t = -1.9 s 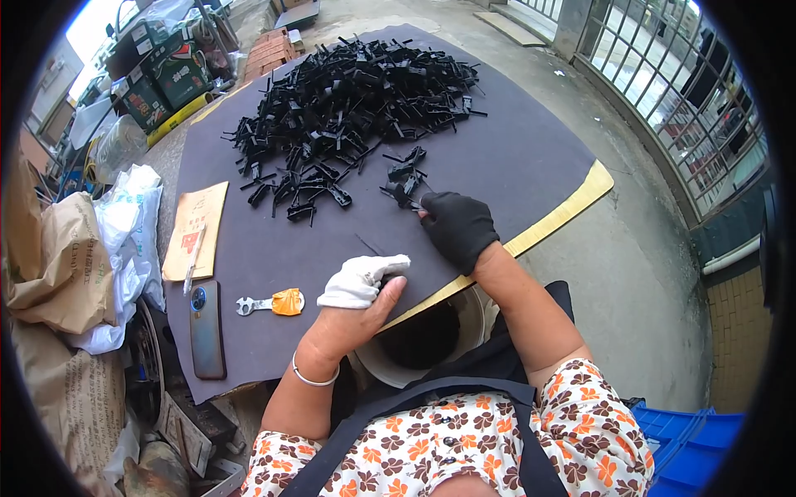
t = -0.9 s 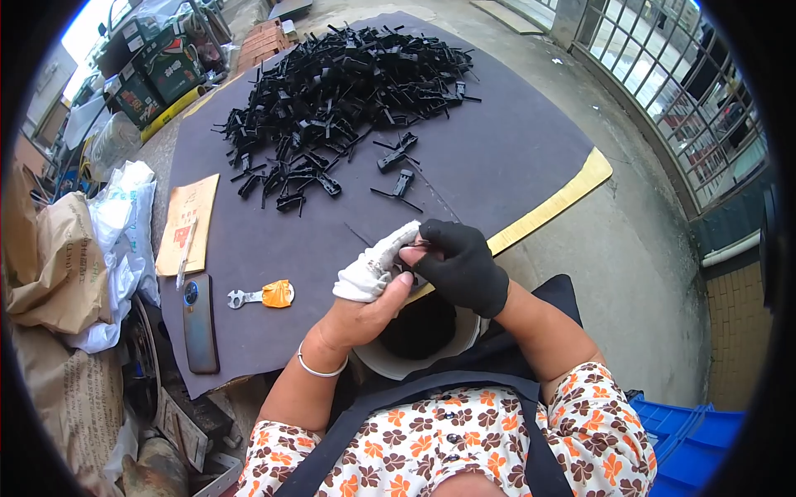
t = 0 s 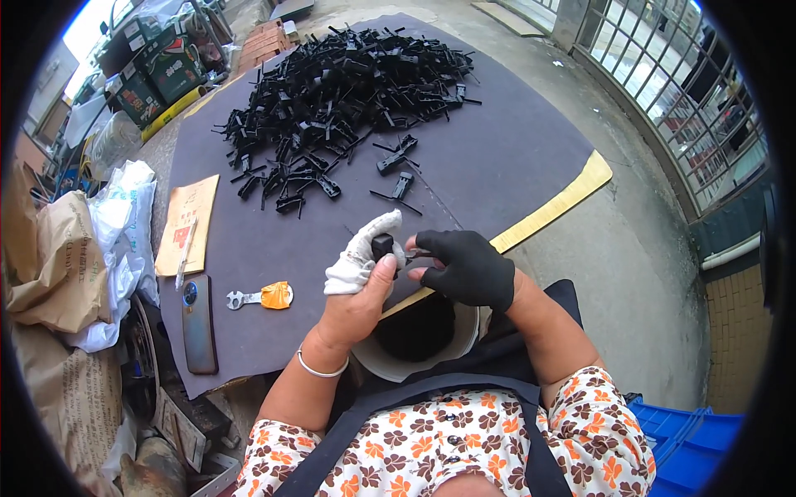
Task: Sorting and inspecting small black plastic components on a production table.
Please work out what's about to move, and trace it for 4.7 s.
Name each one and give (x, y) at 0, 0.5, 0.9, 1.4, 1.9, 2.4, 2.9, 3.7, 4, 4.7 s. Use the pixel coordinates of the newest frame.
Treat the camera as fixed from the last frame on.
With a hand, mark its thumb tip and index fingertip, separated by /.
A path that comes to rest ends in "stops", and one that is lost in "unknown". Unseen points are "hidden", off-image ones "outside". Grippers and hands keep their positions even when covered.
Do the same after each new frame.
black plastic component: (382, 246) (393, 257) (390, 266) hidden hidden hidden hidden hidden hidden hidden
black plastic component: (402, 188) (402, 188) (402, 188) (393, 193) (398, 251) (399, 258) (379, 247) (387, 258) (389, 269) hidden
left hand: (393, 261)/(393, 221) (402, 269)/(410, 246) (398, 279)/(402, 256) (367, 255)/(373, 237) (396, 266)/(398, 227) (401, 271)/(408, 233) (388, 258)/(385, 222) (393, 275)/(401, 253) (394, 280)/(398, 256) (378, 264)/(375, 231)
right hand: (417, 264)/(419, 253) (413, 264)/(412, 255) (406, 267)/(410, 266) (422, 218)/(425, 210) (407, 265)/(411, 254) (407, 259)/(399, 255) (419, 264)/(420, 253) (409, 268)/(413, 266) (405, 272)/(408, 271) (428, 176)/(435, 166)

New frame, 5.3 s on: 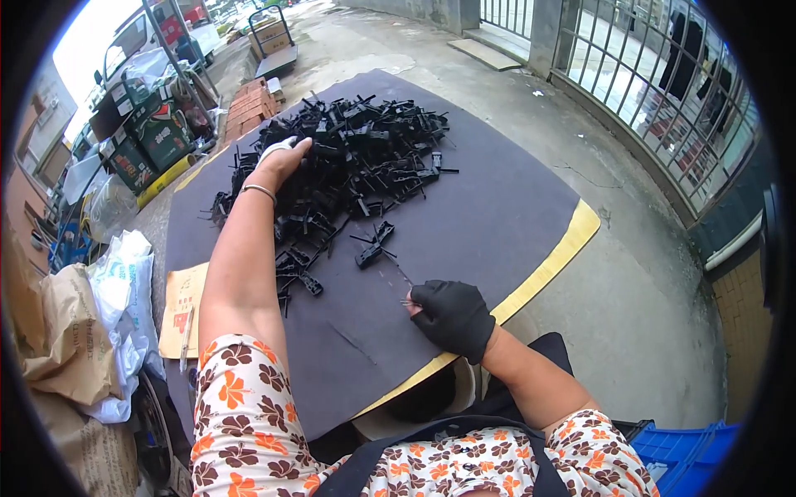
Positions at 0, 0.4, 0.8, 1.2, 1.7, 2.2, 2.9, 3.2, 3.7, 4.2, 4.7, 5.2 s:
small metal wrench: hidden hidden hidden (429, 301) (415, 342) (394, 394) (415, 328) (412, 345) (402, 338) (408, 344) (414, 350) hidden
bunch of black plastic components: (333, 149) (387, 203) (397, 270) (384, 264) stops
black plastic component: hidden hidden hidden (402, 307) (382, 349) (384, 346) (402, 338) (396, 351) (387, 342) (388, 353) stops
left hand: (311, 140)/(297, 140) (376, 207)/(368, 177) (363, 242)/(371, 235) (372, 342)/(373, 300) (393, 363)/(385, 334) (383, 361)/(378, 340) (407, 368)/(403, 343) (403, 360)/(396, 333) (393, 358)/(394, 332) (394, 360)/(386, 333) (383, 355)/(386, 322) (391, 363)/(395, 343)
right hand: (413, 303)/(415, 298) (424, 286)/(427, 278) (440, 282)/(440, 271) (416, 315)/(412, 292) (407, 355)/(409, 344) (394, 389)/(392, 373) (399, 344)/(403, 336) (395, 358)/(396, 347) (404, 345)/(408, 336) (397, 353)/(393, 347) (406, 358)/(406, 349) (400, 360)/(398, 357)

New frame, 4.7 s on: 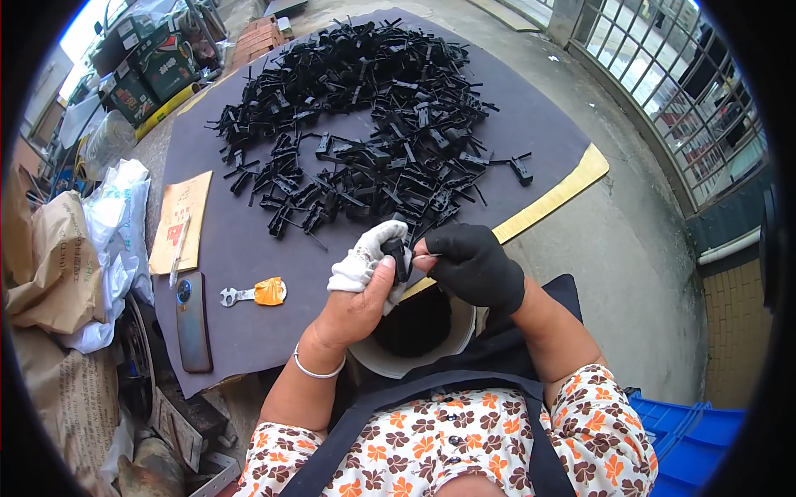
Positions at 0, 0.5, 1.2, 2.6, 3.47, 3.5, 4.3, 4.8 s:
small metal wrench: (425, 257) hidden hidden (411, 316) (413, 252) (412, 254) hidden hidden
black plastic component: hidden hidden (392, 231) (399, 253) (399, 258) (397, 257) (391, 261) hidden
left hand: (392, 261)/(397, 227) (401, 270)/(406, 249) (380, 269)/(385, 263) (408, 267)/(392, 245) (405, 271)/(398, 242) (402, 270)/(394, 241) (401, 277)/(406, 251) (399, 299)/(405, 269)
right hand: (417, 266)/(417, 256) (411, 266)/(408, 266) (426, 252)/(419, 235) (397, 306)/(402, 297) (411, 259)/(405, 252) (412, 261)/(406, 254) (409, 275)/(407, 269) (433, 242)/(433, 226)

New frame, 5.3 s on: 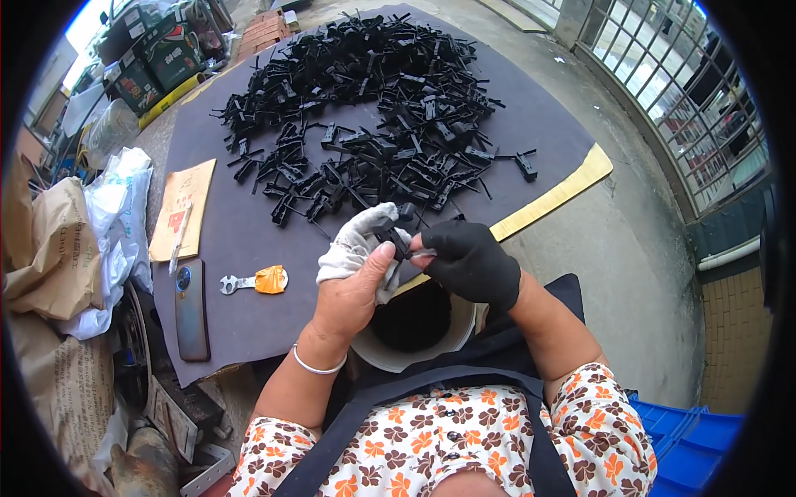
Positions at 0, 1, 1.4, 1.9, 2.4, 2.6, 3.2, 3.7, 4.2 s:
small metal wrench: (423, 252) (416, 243) (430, 258) (416, 257) (418, 271) (419, 276) (421, 295) (421, 248) (425, 258)
black plastic component: (392, 241) (403, 254) (376, 236) (397, 252) (408, 285) hidden hidden hidden hidden
black plastic component: hidden (455, 226) (455, 226) (455, 226) (455, 226) (453, 230) (412, 234) (408, 251) (389, 239)
left hand: (390, 248)/(390, 214) (404, 264)/(407, 237) (384, 247)/(383, 213) (404, 267)/(411, 244) (412, 296)/(421, 268) (412, 292)/(427, 267) (408, 255)/(405, 225) (412, 263)/(410, 237) (397, 255)/(390, 221)
right hand: (418, 266)/(415, 246) (414, 255)/(405, 249) (425, 262)/(423, 247) (419, 265)/(418, 256) (437, 268)/(435, 259) (463, 235)/(461, 210) (421, 286)/(425, 263) (419, 258)/(418, 254) (422, 265)/(422, 253)

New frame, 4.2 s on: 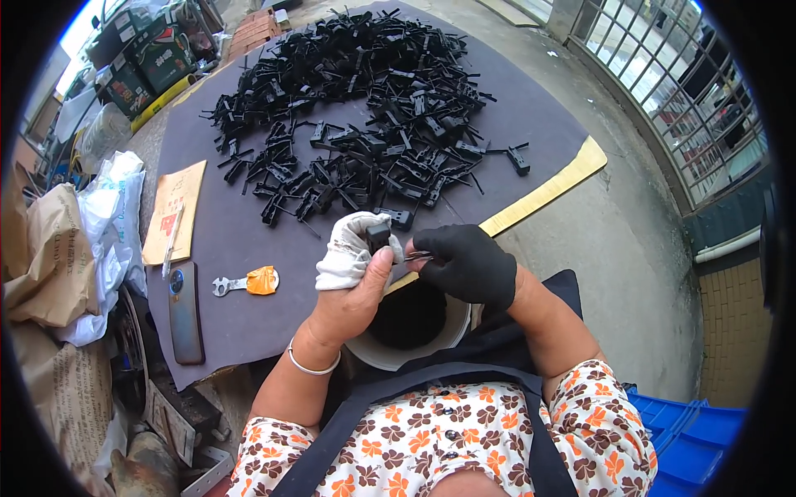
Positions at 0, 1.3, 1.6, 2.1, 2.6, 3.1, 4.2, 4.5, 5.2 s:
small metal wrench: (417, 255) hidden (454, 210) (424, 255) (414, 241) (412, 253) hidden hidden hidden
black plastic component: (397, 217) (400, 219) (426, 199) (399, 257) (398, 247) (383, 240) (389, 259) hidden hidden
black plastic component: hidden hidden hidden (395, 214) (395, 214) (395, 214) (395, 214) (395, 214) (414, 259)
left hand: (388, 252)/(380, 218) (363, 251)/(371, 246) (363, 238)/(378, 237) (392, 251)/(404, 238) (403, 266)/(400, 238) (397, 261)/(385, 228) (395, 270)/(398, 245) (402, 300)/(407, 274) (412, 273)/(424, 232)
right hand: (414, 262)/(413, 249) (418, 236)/(419, 207) (440, 222)/(442, 193) (421, 270)/(404, 241) (412, 254)/(412, 251) (416, 259)/(411, 251) (403, 267)/(402, 265) (422, 232)/(432, 228) (409, 256)/(426, 249)

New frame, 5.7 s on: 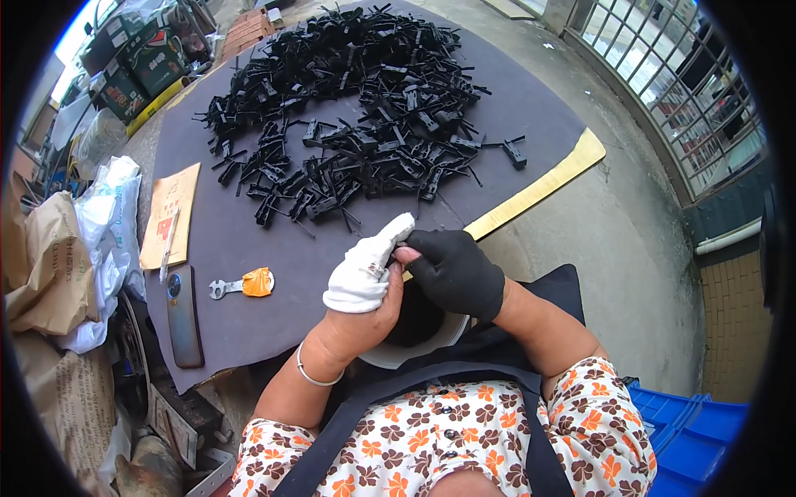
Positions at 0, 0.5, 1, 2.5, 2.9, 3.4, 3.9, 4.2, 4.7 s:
small metal wrench: hidden (417, 250) (413, 254) (462, 226) (418, 235) (414, 239) (399, 241) (417, 255) (418, 251)
black plastic component: (397, 252) (367, 238) (386, 249) hidden hidden hidden hidden hidden hidden
black plastic component: (429, 186) (429, 186) (429, 186) (424, 247) (397, 253) (394, 241) (389, 250) (366, 236) (388, 254)
left hand: (397, 264)/(406, 223) (378, 252)/(378, 210) (393, 264)/(400, 238) (376, 254)/(379, 224) (397, 257)/(399, 239) (398, 263)/(398, 232) (392, 262)/(385, 232) (374, 247)/(373, 215) (396, 272)/(405, 247)
right hand: (401, 256)/(395, 250) (420, 263)/(414, 248) (409, 267)/(411, 258) (449, 246)/(438, 237) (404, 267)/(403, 244) (407, 249)/(411, 243) (400, 253)/(396, 250) (414, 261)/(412, 253) (410, 261)/(413, 253)

